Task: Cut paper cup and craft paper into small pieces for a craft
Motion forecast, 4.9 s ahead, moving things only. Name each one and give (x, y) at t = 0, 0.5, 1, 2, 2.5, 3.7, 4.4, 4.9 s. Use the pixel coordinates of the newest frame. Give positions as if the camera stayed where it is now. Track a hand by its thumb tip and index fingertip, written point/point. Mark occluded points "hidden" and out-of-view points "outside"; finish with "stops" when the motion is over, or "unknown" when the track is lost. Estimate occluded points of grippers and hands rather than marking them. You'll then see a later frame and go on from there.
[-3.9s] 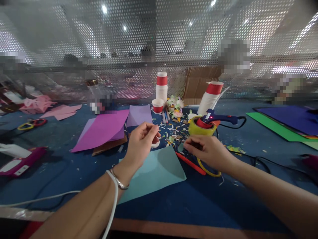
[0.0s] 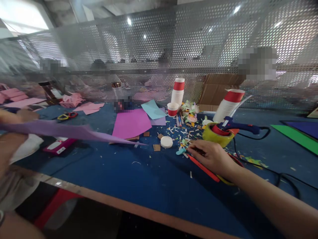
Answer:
large lavender paper sheet: hidden hidden (140, 192) (163, 182) (163, 173) (168, 159) (168, 155) (168, 154)
right hand: (189, 149)/(190, 154) (192, 151)/(191, 137) (210, 179)/(197, 173) (209, 197)/(199, 193) (208, 191)/(198, 189) (195, 206)/(194, 203) (193, 186)/(195, 194) (196, 185)/(200, 196)

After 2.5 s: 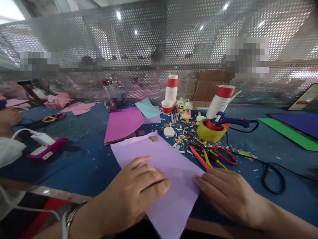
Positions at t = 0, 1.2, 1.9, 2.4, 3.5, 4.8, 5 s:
large lavender paper sheet: (159, 173) (164, 157) (164, 154) (164, 153) (164, 154) stops
left hand: (158, 190)/(172, 185) (164, 208)/(177, 195) (169, 183)/(168, 191) (170, 184)/(160, 188) (179, 192)/(175, 193) (155, 183)/(144, 189) (155, 183)/(143, 189)
right hand: (204, 187)/(194, 185) (192, 203)/(191, 199) (189, 183)/(192, 190) (193, 182)/(197, 191) (187, 182)/(192, 194) (190, 182)/(195, 193) (193, 180)/(199, 192)

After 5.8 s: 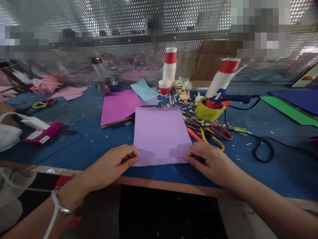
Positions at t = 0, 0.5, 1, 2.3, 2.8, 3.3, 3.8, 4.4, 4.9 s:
left hand: (139, 157)/(136, 164) (149, 161)/(162, 160) (177, 158)/(176, 162) (185, 157)/(176, 158) (186, 159)/(178, 159) (189, 157)/(177, 159) (173, 156)/(163, 163) (156, 159)/(144, 164) (155, 160)/(139, 167)
right hand: (187, 155)/(191, 163) (187, 155)/(189, 162) (192, 156)/(192, 161) (198, 157)/(203, 165) (197, 157)/(202, 164) (199, 169)/(190, 165) (199, 172)/(187, 166) (199, 173)/(188, 166) (199, 173)/(190, 165)

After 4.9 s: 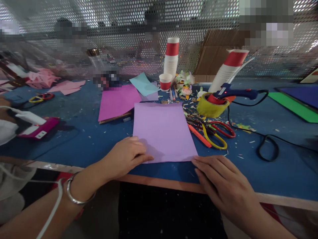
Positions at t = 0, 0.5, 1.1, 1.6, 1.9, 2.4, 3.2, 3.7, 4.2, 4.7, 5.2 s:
left hand: (154, 157)/(137, 164) (145, 158)/(129, 166) (141, 158)/(151, 155) (133, 160)/(161, 162) (138, 166)/(160, 162) (169, 185)/(170, 161) (169, 186)/(175, 159) (139, 183)/(152, 163) (128, 181)/(137, 161) (133, 172)/(134, 160) (125, 159)/(125, 160)
right hand: (199, 171)/(190, 162) (199, 171)/(189, 163) (200, 171)/(190, 164) (199, 171)/(191, 165) (199, 171)/(190, 164) (199, 172)/(189, 164) (190, 176)/(181, 161) (190, 175)/(183, 160) (195, 174)/(190, 160) (202, 162)/(196, 152) (204, 155)/(202, 161)

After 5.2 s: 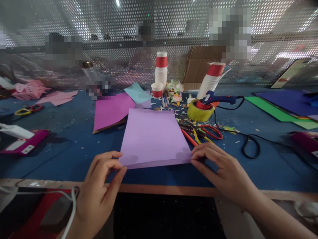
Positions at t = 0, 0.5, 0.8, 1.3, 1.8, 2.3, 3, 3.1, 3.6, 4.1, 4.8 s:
large lavender paper sheet: (154, 136) (140, 77) (155, 74) (140, 77) (142, 86) (146, 84) (150, 88) (149, 92) (124, 72) (127, 84) (134, 87)
yellow-handled scissors: (200, 137) (200, 137) (200, 137) (200, 137) (200, 137) (200, 137) (200, 137) (200, 137) (200, 137) (200, 138) (194, 129)
left hand: (121, 168)/(121, 169) (132, 146)/(136, 139) (166, 102)/(173, 108) (155, 105)/(165, 109) (157, 109)/(167, 109) (165, 112)/(169, 116) (176, 122)/(175, 125) (178, 125)/(176, 127) (161, 113)/(160, 116) (162, 112)/(159, 110) (161, 112)/(158, 111)
right hand: (196, 158)/(195, 164) (192, 136)/(192, 140) (178, 122)/(177, 123) (171, 120)/(172, 123) (173, 123)/(177, 126) (174, 124)/(180, 126) (174, 124)/(180, 132) (174, 125)/(182, 133) (187, 119)/(192, 124) (202, 130)/(203, 133) (192, 128)/(188, 120)

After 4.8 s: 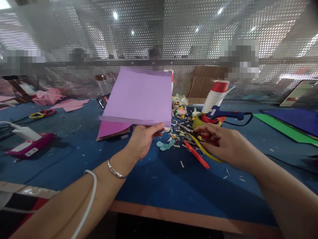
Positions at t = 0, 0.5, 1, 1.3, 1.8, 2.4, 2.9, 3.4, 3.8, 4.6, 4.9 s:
large lavender paper sheet: (142, 97) (149, 103) (159, 108) (158, 112) (156, 112) (156, 111) (159, 108) (157, 101) (158, 99) (160, 98) (161, 99)
yellow-handled scissors: (201, 143) (197, 145) (193, 151) stops
left hand: (166, 123)/(164, 121) (170, 127)/(168, 125) (174, 132)/(175, 129) (173, 130)/(174, 129) (171, 130)/(173, 127) (168, 127)/(171, 126) (166, 123)/(171, 125) (168, 123)/(176, 126) (169, 124)/(176, 126) stops
right hand: (199, 142)/(194, 133) (193, 145)/(192, 133) (193, 149)/(186, 141) (193, 147)/(188, 142) (193, 147)/(188, 143) (193, 147)/(190, 146) (190, 146)/(193, 146) (193, 144)/(193, 144) stops

